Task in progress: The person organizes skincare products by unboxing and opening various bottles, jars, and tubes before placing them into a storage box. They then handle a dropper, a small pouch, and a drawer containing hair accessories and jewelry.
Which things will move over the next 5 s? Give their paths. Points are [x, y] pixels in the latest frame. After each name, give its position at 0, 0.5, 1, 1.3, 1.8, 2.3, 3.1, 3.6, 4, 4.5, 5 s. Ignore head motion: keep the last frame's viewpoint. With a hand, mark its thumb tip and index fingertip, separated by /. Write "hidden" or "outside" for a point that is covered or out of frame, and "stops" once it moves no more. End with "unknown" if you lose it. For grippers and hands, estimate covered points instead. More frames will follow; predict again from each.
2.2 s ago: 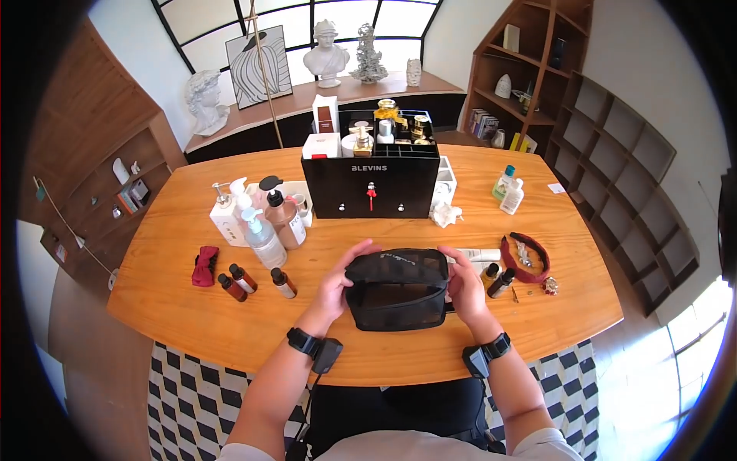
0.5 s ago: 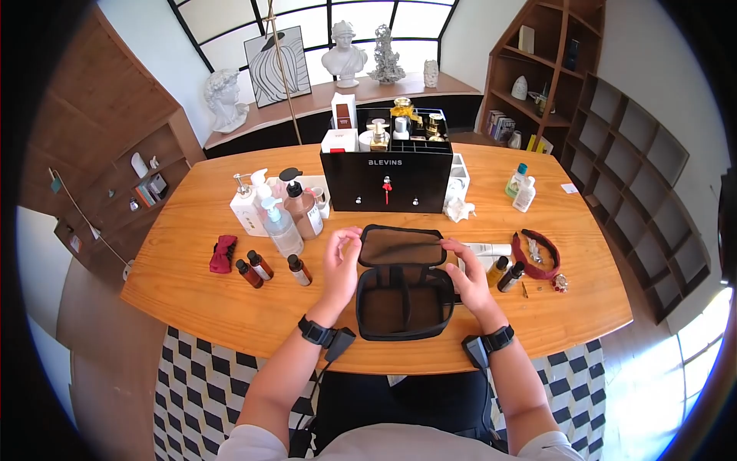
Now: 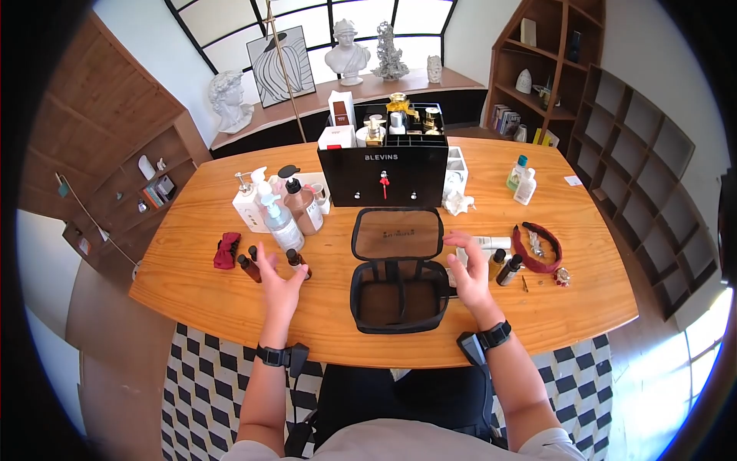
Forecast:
small amber bottle with black cap: [298, 264] [354, 280] [370, 297] [377, 305] stops
small amber bottle with black cap: [257, 256] [257, 256] [257, 256] [260, 255] [265, 254] [344, 249] [381, 253] [389, 244] stops
small amber bottle with black cap: [249, 269] [249, 269] [249, 269] [249, 269] [254, 264] [325, 260] [367, 259] stops
left hand: [302, 267]/[268, 247] [357, 282]/[350, 250] [384, 306]/[380, 289] [300, 255]/[282, 235] [268, 262]/[263, 249] [341, 256]/[346, 237] [382, 262]/[393, 243] [384, 252]/[387, 240] stops
right hand: [449, 258]/[449, 246] [449, 256]/[451, 247] [446, 259]/[447, 250] [447, 257]/[448, 248] [444, 259]/[445, 249] [443, 263]/[445, 252] [418, 269]/[419, 249] [399, 273]/[402, 246] [402, 273]/[408, 249] [403, 275]/[408, 263] [401, 277]/[405, 259]

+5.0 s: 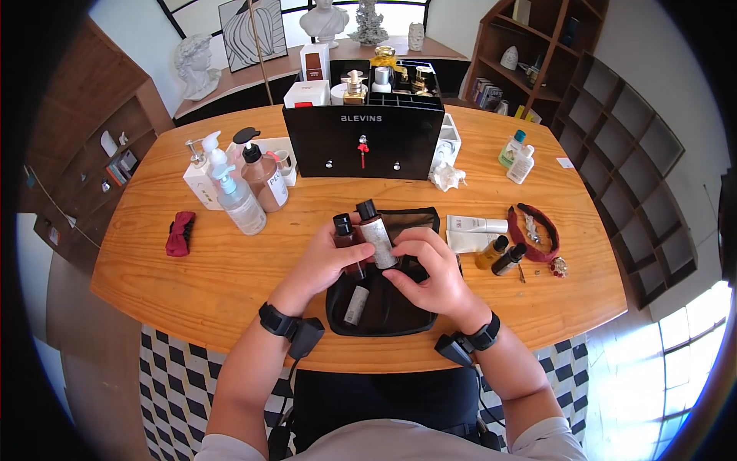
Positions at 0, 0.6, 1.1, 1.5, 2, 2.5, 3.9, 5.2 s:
small amber bottle with black cap: [377, 235] [376, 236] [373, 233] [363, 224] [365, 225] [367, 233] [383, 243] [390, 254]
left hand: [371, 245]/[372, 220] [371, 244]/[371, 223] [367, 246]/[369, 217] [355, 236]/[361, 206] [357, 238]/[362, 208] [361, 249]/[362, 212] [352, 251]/[355, 215] [351, 228]/[355, 210]
right hand: [389, 273]/[395, 252] [388, 273]/[394, 252] [390, 268]/[409, 255] [411, 254]/[429, 264] [394, 282]/[435, 263] [386, 274]/[401, 238] [399, 269]/[416, 248] [392, 274]/[410, 236]

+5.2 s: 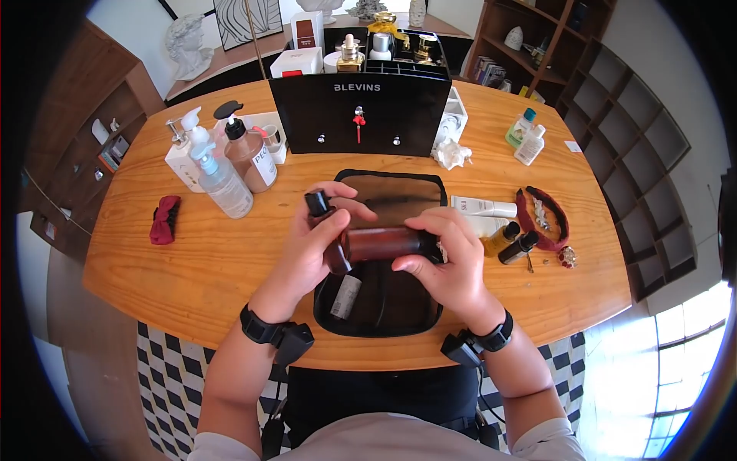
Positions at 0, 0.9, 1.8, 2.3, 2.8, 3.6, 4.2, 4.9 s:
small amber bottle with black cap: [389, 243] [398, 233] [396, 236] [395, 236] [395, 236] [398, 222] [401, 223] [404, 225]
left hand: [343, 212]/[348, 191] [349, 243]/[351, 208] [345, 243]/[347, 211] [344, 241]/[346, 211] [345, 241]/[347, 212] [354, 237]/[351, 199] [362, 244]/[358, 202] [366, 252]/[361, 211]
right hand: [391, 266]/[412, 222] [406, 261]/[441, 226] [404, 263]/[442, 230] [403, 263]/[441, 230] [403, 262]/[440, 228] [411, 240]/[439, 208] [419, 238]/[428, 232] [424, 239]/[432, 236]

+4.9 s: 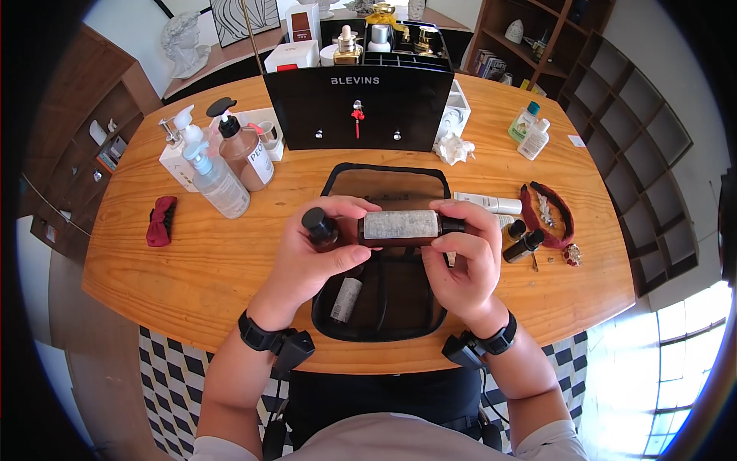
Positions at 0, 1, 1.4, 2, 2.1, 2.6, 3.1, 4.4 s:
black mesh toiletry bag: [381, 270] [381, 270] [381, 270] [381, 270] [381, 270] [381, 270] [381, 270] [384, 251]
small amber bottle with black cap: [405, 227] [406, 233] [437, 213] [368, 281] [364, 289] [370, 296] stops
small amber bottle with black cap: [329, 237] [334, 242] [317, 223] [307, 219] [304, 221] [319, 211] [353, 230] [349, 312]
left hand: [366, 255]/[360, 213] [360, 240]/[359, 205] [294, 185]/[323, 187] [275, 177]/[303, 188] [274, 180]/[302, 193] [283, 179]/[318, 182] [271, 174]/[309, 168] [320, 197]/[323, 176]
right hand: [427, 241]/[436, 239] [410, 252]/[428, 232] [446, 217]/[468, 197] [351, 290]/[369, 246] [344, 295]/[363, 261] [357, 262]/[362, 240] [352, 264]/[366, 225] [358, 315]/[330, 298]

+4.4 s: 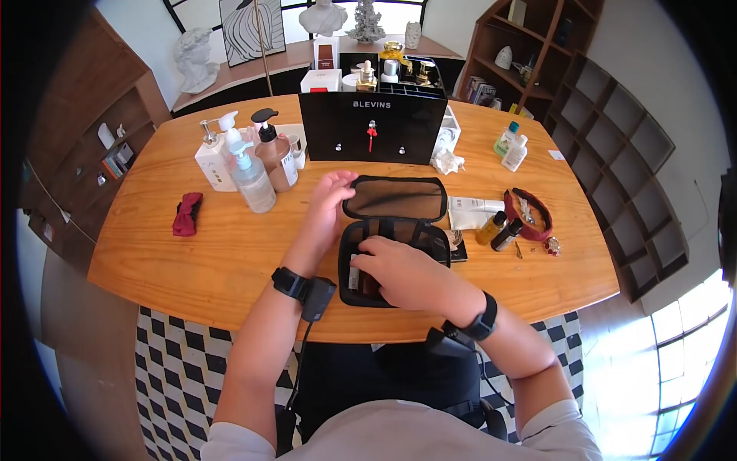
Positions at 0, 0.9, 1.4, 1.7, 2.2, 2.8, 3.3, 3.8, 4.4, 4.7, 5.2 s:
dark bottle with gray label: [507, 235] [507, 235] [507, 235] [507, 235] [517, 211] [383, 187] [385, 183] [374, 194] [383, 190] [341, 180] [359, 188]
left hand: [347, 190]/[349, 175] [352, 205]/[356, 180] [352, 206]/[358, 182] [350, 206]/[358, 182] [355, 205]/[363, 182] [390, 216]/[372, 166] [357, 204]/[348, 178] [374, 206]/[355, 167] [389, 219]/[372, 180] [356, 189]/[342, 172] [355, 212]/[318, 180]
right hand: [378, 281]/[356, 264] [363, 258]/[377, 250] [416, 234]/[428, 219] [515, 240]/[529, 218] [527, 202]/[533, 187] [381, 150]/[376, 147] [413, 154]/[412, 153] [404, 194]/[398, 177] [387, 174]/[384, 151] [370, 201]/[365, 165] [394, 192]/[390, 157]

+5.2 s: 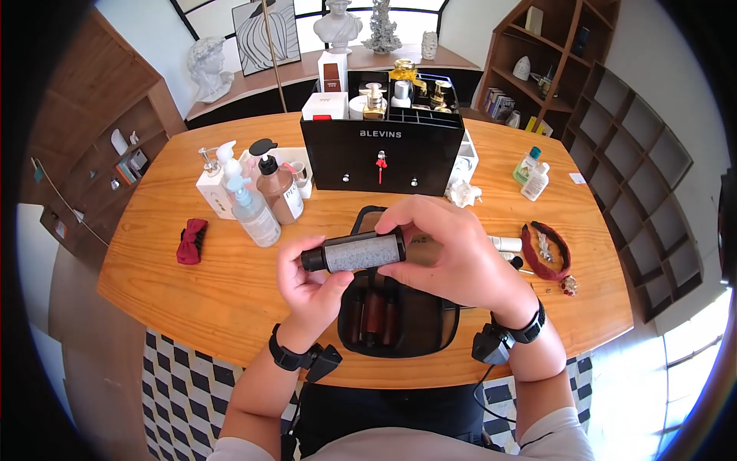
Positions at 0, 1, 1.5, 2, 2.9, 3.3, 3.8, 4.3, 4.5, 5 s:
dark bottle with gray label: [356, 252] [376, 216] [396, 246] [402, 260] stops
left hand: [351, 279]/[312, 239] [367, 230]/[360, 202] [387, 261]/[380, 227] [393, 273]/[390, 241] stops
right hand: [394, 263]/[390, 227] [401, 231]/[403, 203] [412, 264]/[422, 228] [416, 274]/[431, 244] [418, 271]/[432, 242] [418, 271]/[431, 246] stops

